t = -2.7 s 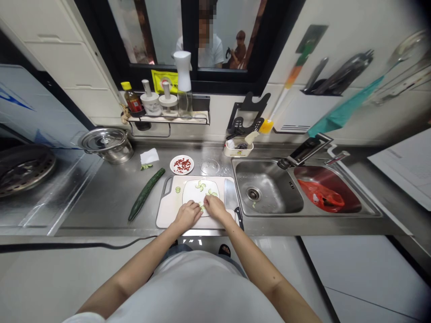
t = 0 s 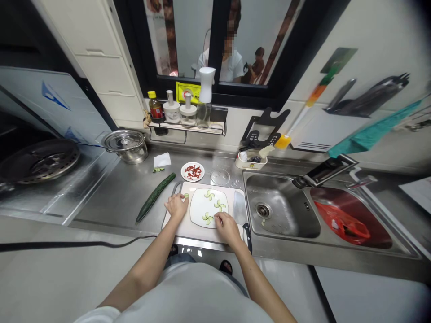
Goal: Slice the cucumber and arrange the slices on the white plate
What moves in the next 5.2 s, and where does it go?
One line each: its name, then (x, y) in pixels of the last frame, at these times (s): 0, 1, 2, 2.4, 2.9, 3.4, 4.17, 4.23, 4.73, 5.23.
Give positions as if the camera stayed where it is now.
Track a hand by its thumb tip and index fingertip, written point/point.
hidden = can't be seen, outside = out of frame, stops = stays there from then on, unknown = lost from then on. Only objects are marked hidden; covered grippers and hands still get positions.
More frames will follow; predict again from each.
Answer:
thin cucumber slice: (186, 196) (200, 201) (203, 204) (202, 202) (201, 201) (199, 203) stops
left hand: (186, 197)/(184, 198) (200, 199)/(197, 195) (203, 201)/(201, 197) (203, 202)/(200, 194) (201, 199)/(200, 194) (195, 202)/(199, 197) stops
right hand: (218, 216)/(215, 219) (208, 202)/(204, 201) (206, 203)/(204, 206) (204, 204)/(203, 206) (204, 202)/(202, 204) (202, 204)/(201, 206) (201, 202)/(201, 203) (201, 202)/(201, 203) (200, 203)/(199, 203) (207, 202)/(203, 202)

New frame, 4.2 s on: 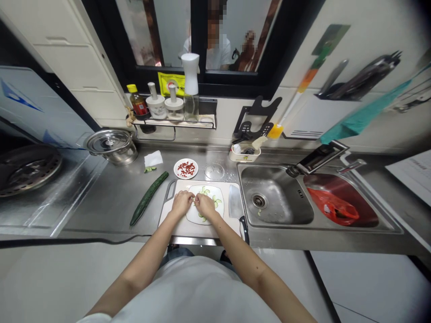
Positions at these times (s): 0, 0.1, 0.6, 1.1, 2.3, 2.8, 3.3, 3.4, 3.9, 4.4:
thin cucumber slice: hidden hidden hidden hidden (187, 192) (195, 192) (199, 180) (195, 180) (195, 184) (195, 184)
right hand: (196, 199)/(196, 201) (196, 199)/(196, 200) (196, 200)/(195, 200) (202, 199)/(198, 199) (206, 193)/(203, 192) (197, 192)/(196, 194) (201, 176)/(199, 177) (198, 178)/(196, 178) (197, 183)/(196, 185) (197, 185)/(197, 187)

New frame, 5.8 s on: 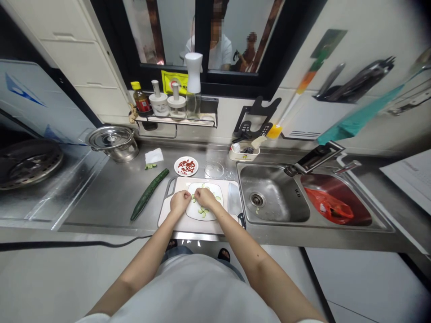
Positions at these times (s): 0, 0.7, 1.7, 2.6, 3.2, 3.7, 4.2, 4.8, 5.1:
left hand: (189, 197)/(190, 197) (191, 197)/(190, 197) (191, 203)/(194, 201) (186, 198)/(192, 198) (189, 200)/(194, 201) (189, 199)/(195, 199) (173, 181)/(174, 177) (181, 168)/(181, 168) (185, 167)/(187, 168)
right hand: (197, 194)/(196, 196) (196, 195)/(196, 194) (197, 195)/(195, 198) (222, 186)/(218, 184) (222, 187)/(219, 185) (222, 184)/(220, 184) (230, 183)/(228, 181) (211, 194)/(208, 194) (212, 192)/(209, 192)

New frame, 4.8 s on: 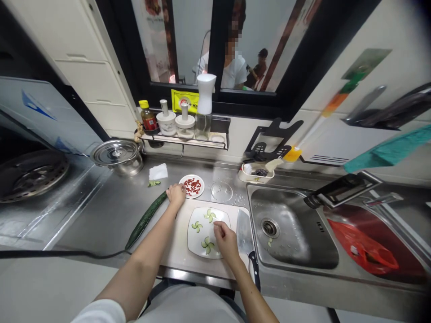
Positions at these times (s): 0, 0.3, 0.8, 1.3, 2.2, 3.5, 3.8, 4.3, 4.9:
small red chili piece: hidden hidden hidden (187, 186) (184, 191) hidden (205, 208) (209, 209) (208, 213)
right hand: (216, 227)/(213, 225) (217, 225)/(214, 223) (217, 225)/(214, 223) (218, 227)/(215, 225) (217, 226)/(215, 225) (214, 213)/(211, 212) (209, 211)/(206, 209) (212, 213)/(210, 214) (212, 215)/(212, 217)

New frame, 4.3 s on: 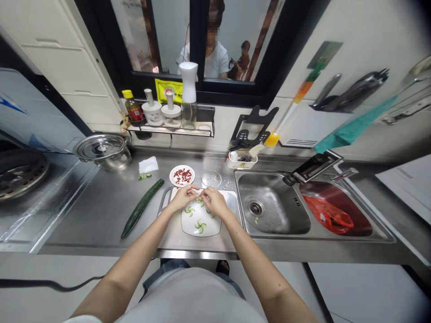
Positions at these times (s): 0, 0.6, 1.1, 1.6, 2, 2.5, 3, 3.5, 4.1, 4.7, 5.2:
small red chili piece: (200, 192) (200, 197) (201, 199) stops
small red chili piece: hidden hidden hidden hidden hidden hidden hidden hidden (174, 188) (175, 190) (191, 195)
left hand: (198, 195)/(198, 191) (196, 197)/(197, 197) (199, 197)/(199, 198) (200, 197)/(200, 197) (201, 197)/(200, 197) (199, 197)/(199, 197) (195, 200)/(196, 199) (181, 197)/(182, 197) (176, 188)/(175, 189) (176, 189)/(175, 192) (191, 195)/(191, 196)
right hand: (203, 196)/(201, 197) (204, 199)/(204, 201) (203, 199)/(204, 201) (204, 198)/(203, 200) (203, 199)/(203, 200) (203, 199)/(203, 200) (206, 200)/(205, 202) (204, 214)/(202, 217) (210, 218)/(207, 218) (212, 217)/(210, 219) (213, 211)/(210, 214)

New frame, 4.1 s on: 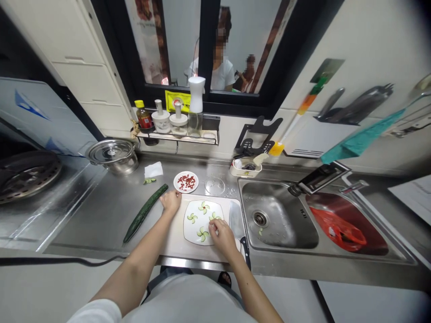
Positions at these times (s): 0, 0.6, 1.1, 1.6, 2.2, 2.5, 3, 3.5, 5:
small red chili piece: (178, 194) (178, 196) (195, 202) (211, 212) (213, 217) stops
left hand: (180, 194)/(179, 195) (179, 195)/(179, 198) (194, 201)/(194, 202) (211, 211)/(210, 212) (213, 216)/(212, 216) (208, 214)/(208, 210) (209, 216)/(209, 215) (214, 216)/(212, 216) (214, 216)/(212, 215)
right hand: (212, 226)/(209, 226) (215, 225)/(212, 227) (215, 219)/(213, 222) (218, 211)/(216, 211) (216, 214)/(215, 217) (218, 215)/(217, 217) stops

